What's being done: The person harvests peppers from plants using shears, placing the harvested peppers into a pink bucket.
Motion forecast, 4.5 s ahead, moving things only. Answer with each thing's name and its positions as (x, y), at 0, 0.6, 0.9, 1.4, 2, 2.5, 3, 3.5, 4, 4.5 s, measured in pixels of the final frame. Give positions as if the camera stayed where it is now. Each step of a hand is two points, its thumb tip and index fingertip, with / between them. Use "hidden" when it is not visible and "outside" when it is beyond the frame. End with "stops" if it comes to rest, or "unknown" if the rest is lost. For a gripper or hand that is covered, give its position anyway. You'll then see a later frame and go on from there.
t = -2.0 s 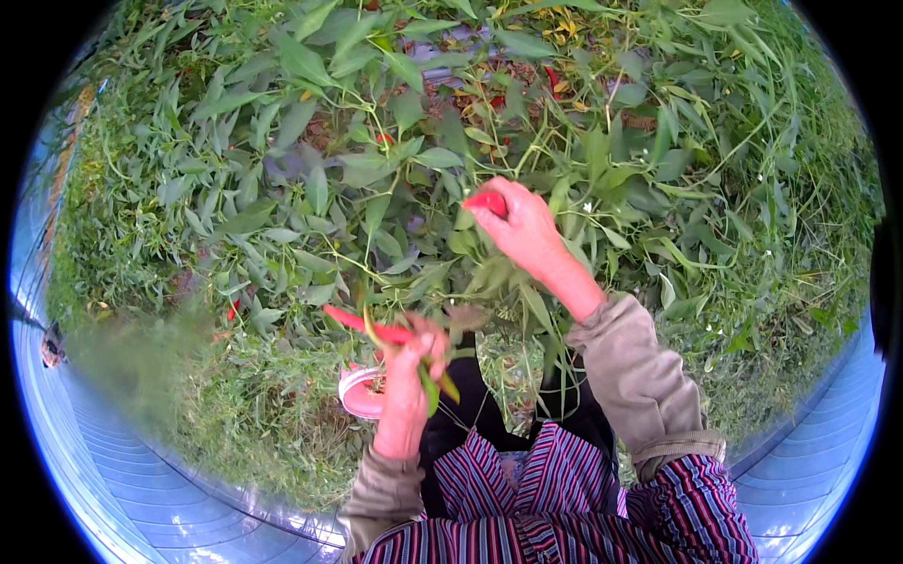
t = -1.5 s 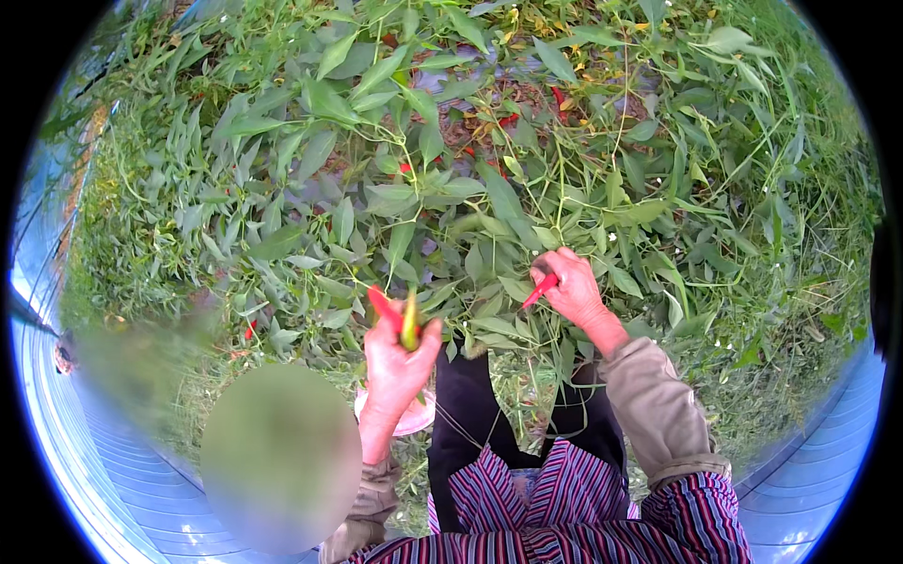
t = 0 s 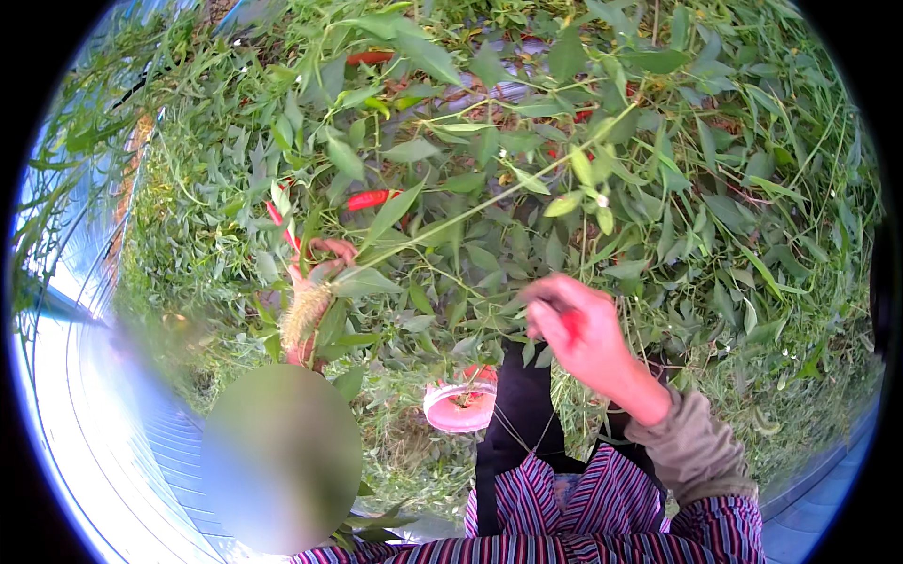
bunch of red and green peppers: (286, 233) (427, 300) (367, 308) (392, 73) (362, 247) (379, 282) (379, 285) (395, 273) (400, 291) (411, 285)
bunch of red and green peppers: (571, 326) (379, 248) (408, 219) (476, 256) (477, 349) (397, 245) (396, 284) (430, 321) (454, 234) (400, 245)
left hand: (340, 262)/(335, 251) (452, 299)/(439, 286) (413, 299)/(407, 296) (420, 87)/(415, 95) (364, 230)/(366, 217) (376, 258)/(382, 243) (378, 279)/(386, 264) (421, 288)/(422, 264) (405, 280)/(406, 272) (431, 287)/(428, 267)
right hand: (535, 313)/(528, 300) (401, 233)/(402, 232) (422, 232)/(420, 223) (466, 292)/(467, 282) (478, 329)/(476, 300) (405, 245)/(379, 230) (406, 288)/(397, 277) (450, 326)/(461, 320) (440, 251)/(441, 235) (400, 266)/(395, 246)

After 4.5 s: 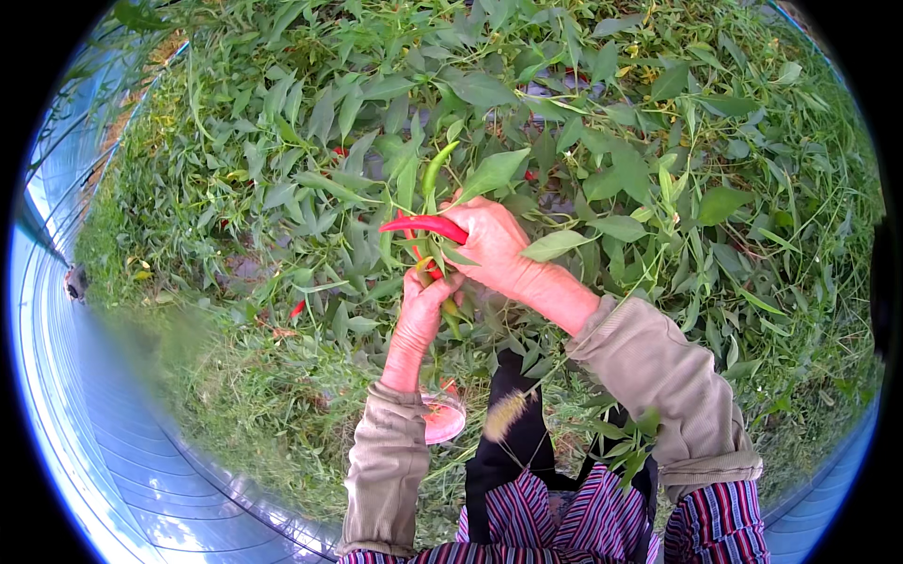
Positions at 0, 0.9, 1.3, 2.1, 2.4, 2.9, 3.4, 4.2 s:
bunch of red and green peppers: (430, 274) (407, 271) (414, 284) (446, 294) (435, 345) (532, 405) (571, 502) hidden
bunch of red and green peppers: (437, 227) (457, 312) (548, 413) (563, 457) (605, 418) (585, 430) (620, 480) hidden
left hand: (453, 279)/(451, 259) (448, 302)/(438, 275) (452, 300)/(449, 282) (469, 315)/(464, 297) (472, 342)/(462, 321) (557, 421)/(556, 403) (560, 519)/(570, 506) (430, 469)/(426, 470)
right hand: (434, 248)/(430, 227) (506, 325)/(497, 305) (536, 449)/(539, 422) (531, 467)/(534, 467) (582, 410)/(571, 408) (559, 430)/(545, 420) (631, 485)/(632, 474) (430, 462)/(427, 431)

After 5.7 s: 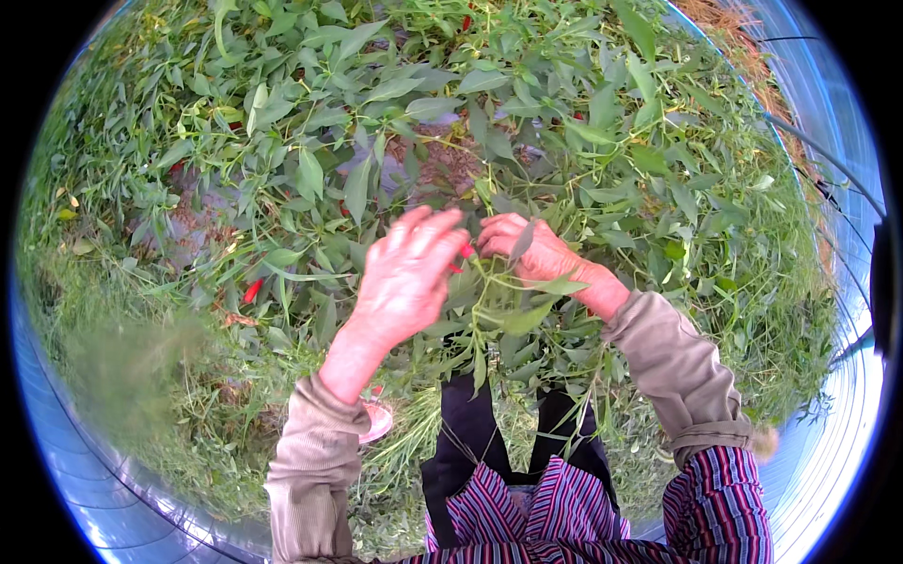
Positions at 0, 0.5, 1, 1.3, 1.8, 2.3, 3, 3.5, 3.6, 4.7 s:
handful of peppers with a curled red one: (464, 252) (446, 431) (471, 121) (512, 85) hidden hidden hidden hidden hidden hidden
handful of long red and green peppers: hidden hidden hidden hidden (617, 271) (617, 271) (589, 456) (650, 173) (637, 169) (514, 186)
left hand: (439, 269)/(458, 235) (474, 376)/(473, 392) (471, 84)/(471, 84) (498, 49)/(498, 51) (532, 249)/(550, 223) (516, 262)/(536, 240) (523, 275)/(538, 248) (532, 278)/(545, 251) (532, 278)/(545, 251) (588, 243)/(583, 220)
right hand: (508, 265)/(483, 254) (518, 281)/(496, 268) (484, 293)/(477, 269) (475, 302)/(471, 287) (496, 359)/(474, 334) (626, 333)/(634, 316) (537, 426)/(534, 425) (582, 184)/(579, 179) (579, 187)/(573, 181) (451, 216)/(450, 209)

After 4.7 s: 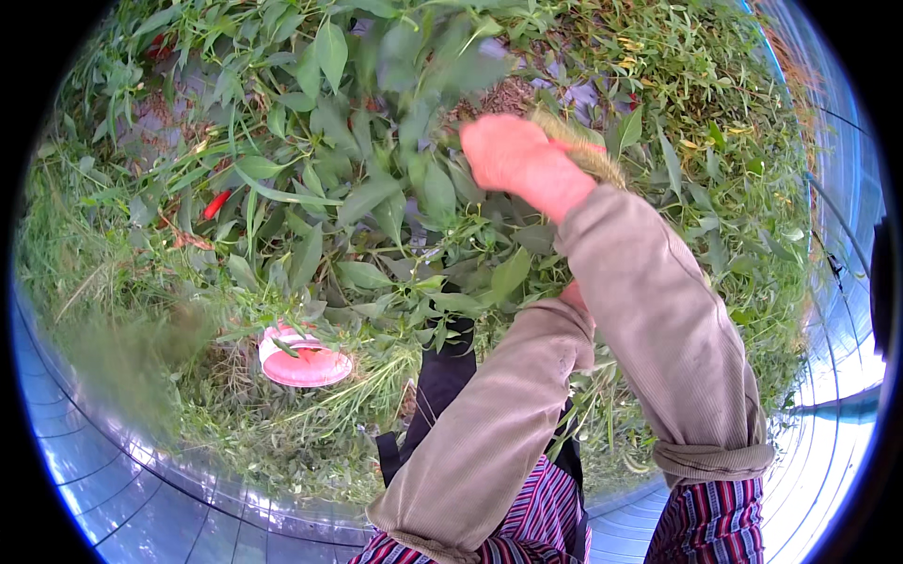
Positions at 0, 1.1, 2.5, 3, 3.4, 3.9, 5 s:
handful of peppers with a curled red one: hidden hidden (522, 322) (518, 200) (497, 298) (502, 244) hidden
handful of long red and green peppers: (581, 148) (697, 180) (702, 183) (712, 175) (709, 183) (716, 183) (680, 169)
left hand: (633, 236)/(633, 209) (551, 376)/(560, 366) (543, 281)/(537, 277) (524, 193)/(513, 181) (525, 272)/(522, 260) (520, 218)/(511, 206) (321, 355)/(315, 341)
right hand: (497, 159)/(495, 150) (639, 220)/(627, 211) (658, 219)/(652, 217) (666, 214)/(659, 203) (662, 221)/(655, 212) (665, 213)/(657, 206) (622, 148)/(600, 113)

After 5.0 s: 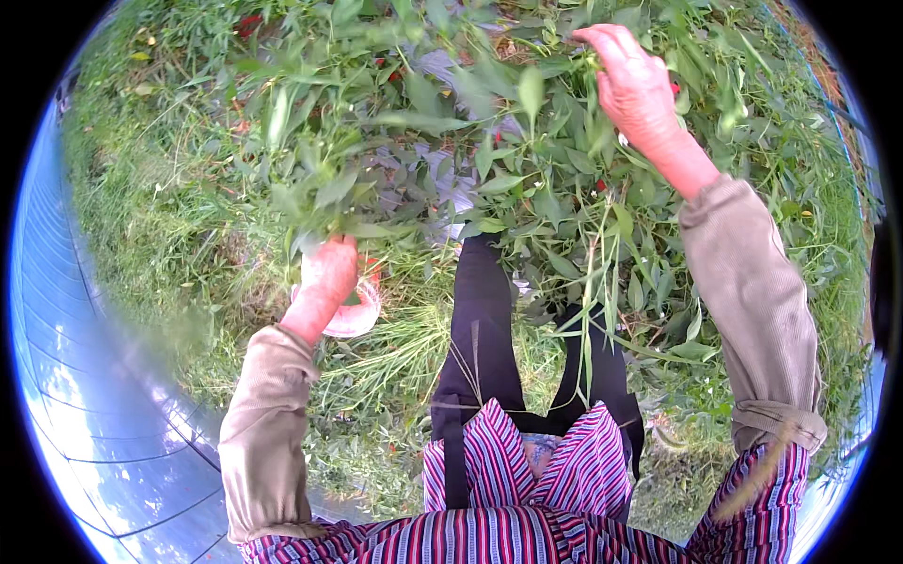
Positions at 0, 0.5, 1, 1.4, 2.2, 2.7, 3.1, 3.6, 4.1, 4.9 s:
pink bucket: (354, 306) (354, 306) (354, 306) (354, 306) (354, 306) (333, 291) (352, 283) (358, 278) (314, 310) (237, 347)
handful of peppers with a curled red one: hidden hidden (367, 315) (373, 385) (369, 369) (353, 337) hidden hidden hidden hidden
handful of long red and green peppers: (672, 89) (579, 268) (437, 293) (420, 325) (460, 354) (350, 336) hidden hidden hidden hidden
left hand: (350, 266)/(346, 253) (365, 241)/(359, 229) (417, 288)/(419, 264) (421, 379)/(419, 370) (366, 342)/(370, 343) (334, 328)/(337, 323) (334, 322)/(325, 318) (337, 320)/(334, 311) (306, 356)/(309, 353) (251, 394)/(259, 382)
right hand: (610, 70)/(579, 37) (555, 265)/(546, 256) (394, 252)/(398, 253) (405, 270)/(406, 271) (449, 310)/(460, 299) (352, 335)/(367, 317) (417, 322)/(423, 319) (403, 344)/(405, 341) (476, 313)/(477, 313) (407, 247)/(409, 249)

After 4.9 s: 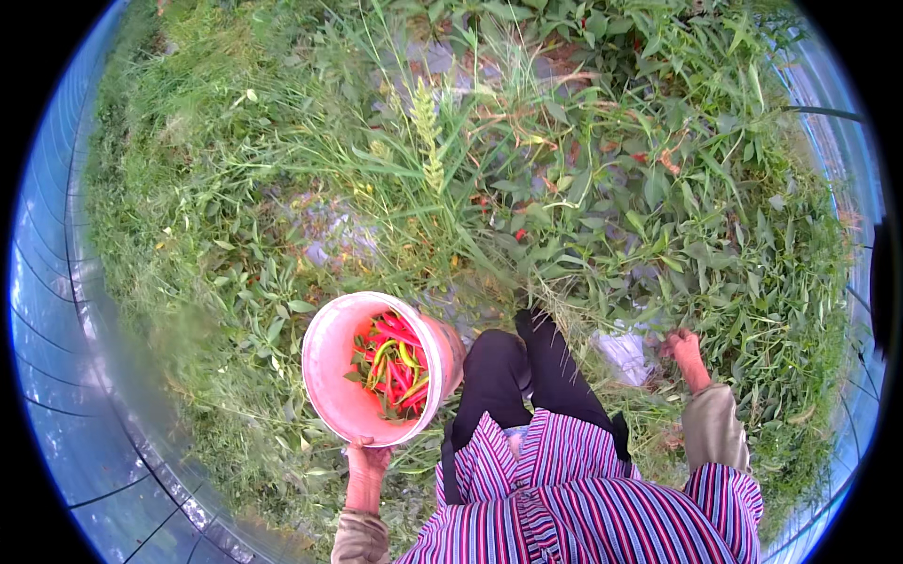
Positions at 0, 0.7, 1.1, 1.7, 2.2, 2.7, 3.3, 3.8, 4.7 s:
pink bucket: (378, 368) (311, 323) (282, 211) (302, 99) (302, 108) (317, 110) stops
single red pepper: hidden hidden hidden (621, 121) (621, 121) (618, 153) (679, 235) (554, 297) (510, 241)
left hand: (371, 437)/(376, 422) (297, 384)/(315, 373) (252, 259)/(273, 254) (290, 137)/(301, 136) (291, 143)/(303, 149) (378, 166)/(380, 172) (499, 206)/(501, 200) (535, 200)/(527, 196) (504, 216)/(510, 215)
right hand: (671, 335)/(669, 338) (668, 371)/(666, 371) (615, 421)/(612, 421) (446, 259)/(449, 262) (574, 167)/(578, 167) (625, 180)/(629, 173) (667, 236)/(657, 243) (536, 293)/(539, 288) (490, 246)/(489, 248)

